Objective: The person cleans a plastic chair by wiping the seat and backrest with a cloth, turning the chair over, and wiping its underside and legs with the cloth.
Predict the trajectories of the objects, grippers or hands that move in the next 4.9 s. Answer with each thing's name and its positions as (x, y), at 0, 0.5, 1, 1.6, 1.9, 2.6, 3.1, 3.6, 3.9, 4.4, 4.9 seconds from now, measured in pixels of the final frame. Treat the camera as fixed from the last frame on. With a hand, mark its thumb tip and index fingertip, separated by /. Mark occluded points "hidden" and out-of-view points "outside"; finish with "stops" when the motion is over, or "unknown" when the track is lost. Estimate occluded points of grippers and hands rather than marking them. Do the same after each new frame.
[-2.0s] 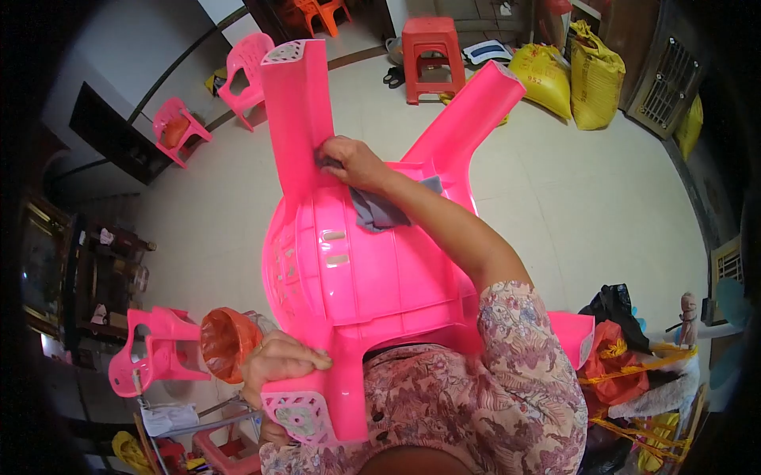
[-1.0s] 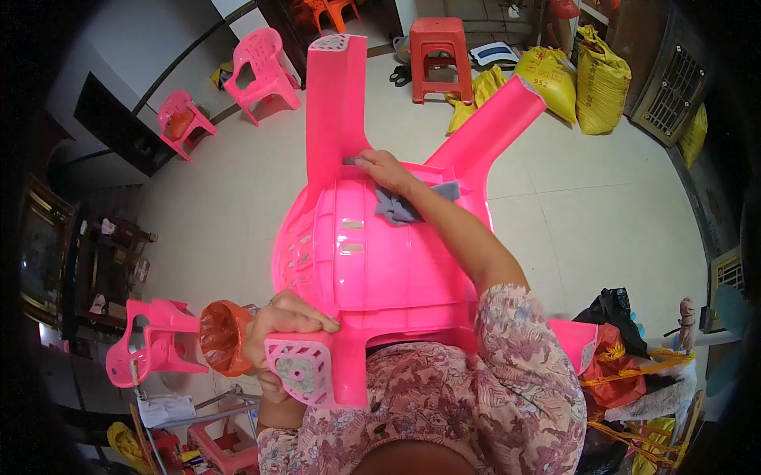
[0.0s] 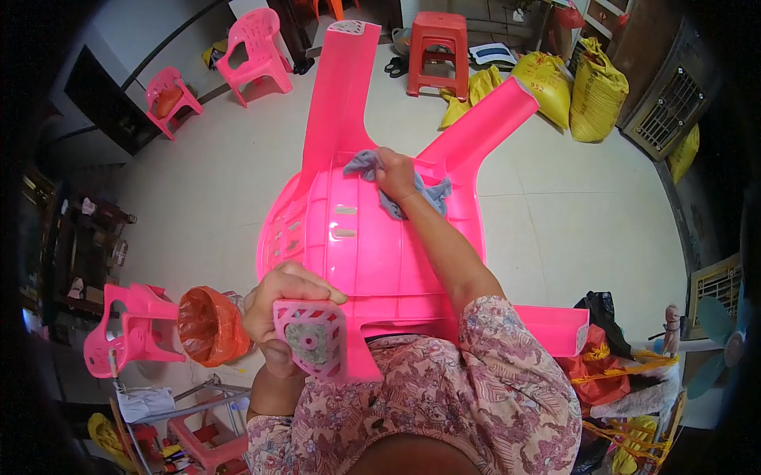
pink plastic chair: (378, 237) (387, 233) (370, 238) (386, 246) (387, 247) (410, 250) (406, 256) (420, 258) (418, 255) (425, 249) (418, 235)
grey-blue cloth: (396, 188) (398, 183) (411, 194) (401, 183) (408, 181) (403, 191) (415, 189) (421, 196) (421, 201) (410, 199) (417, 188)
left hand: (268, 370)/(317, 295) (275, 371)/(324, 299) (265, 345)/(317, 283) (268, 333)/(320, 283) (267, 355)/(319, 292) (277, 361)/(321, 297) (277, 379)/(326, 303) (299, 418)/(333, 324) (291, 407)/(326, 324) (279, 399)/(324, 320) (291, 411)/(328, 330)
right hand: (383, 162)/(384, 155) (365, 152)/(370, 142) (387, 171)/(394, 164) (358, 164)/(366, 149) (366, 158)/(376, 140) (345, 198)/(340, 187) (356, 180)/(359, 178) (370, 180)/(369, 174) (370, 191)/(368, 192) (352, 189)/(351, 178) (355, 158)/(358, 152)

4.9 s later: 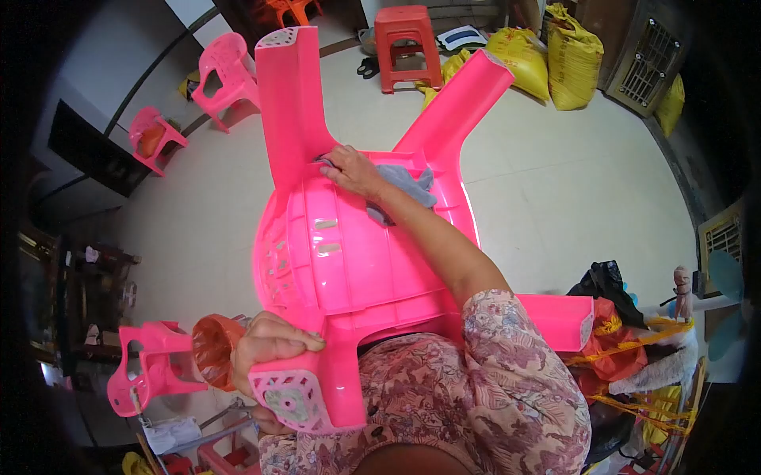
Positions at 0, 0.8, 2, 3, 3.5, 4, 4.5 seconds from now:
pink plastic chair: (366, 243) (376, 249) (356, 255) (341, 248) (329, 259) (344, 256) (364, 248)
grey-blue cloth: (392, 188) (398, 196) (398, 220) (396, 207) (391, 208) (357, 184) (364, 193)
left hand: (263, 424)/(294, 347) (261, 405)/(295, 333) (244, 374)/(285, 316) (251, 382)/(293, 308) (247, 394)/(289, 319) (264, 400)/(297, 325) (237, 372)/(284, 313)
right hand: (325, 169)/(328, 162) (345, 195)/(342, 187) (348, 212)/(340, 209) (332, 235)/(335, 231) (326, 195)/(329, 190) (306, 140)/(310, 126) (307, 171)/(323, 167)

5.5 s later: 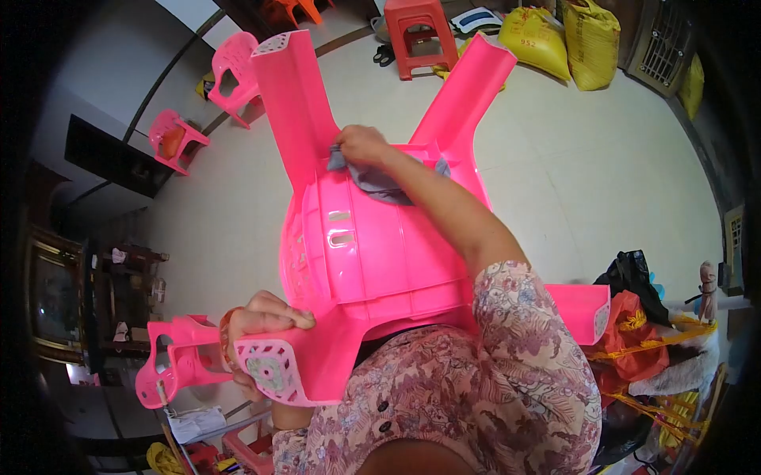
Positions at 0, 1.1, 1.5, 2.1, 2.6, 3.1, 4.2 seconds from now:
pink plastic chair: (380, 235) (379, 234) (360, 259) (376, 261) (384, 236) (387, 237) (375, 245)
grey-blue cloth: (378, 180) (415, 161) (419, 188) (425, 186) (443, 180) (408, 164) (399, 163)
left hand: (231, 395)/(285, 320) (241, 405)/(300, 329) (262, 428)/(298, 346) (334, 407)/(317, 391) (336, 408)/(324, 416) (333, 414)/(329, 415) (346, 426)/(346, 439)
right hand: (346, 152)/(343, 152) (356, 164)/(359, 153) (385, 171)/(376, 159) (372, 168)/(365, 160) (441, 149)/(440, 146) (332, 181)/(337, 166) (333, 179)/(310, 161)

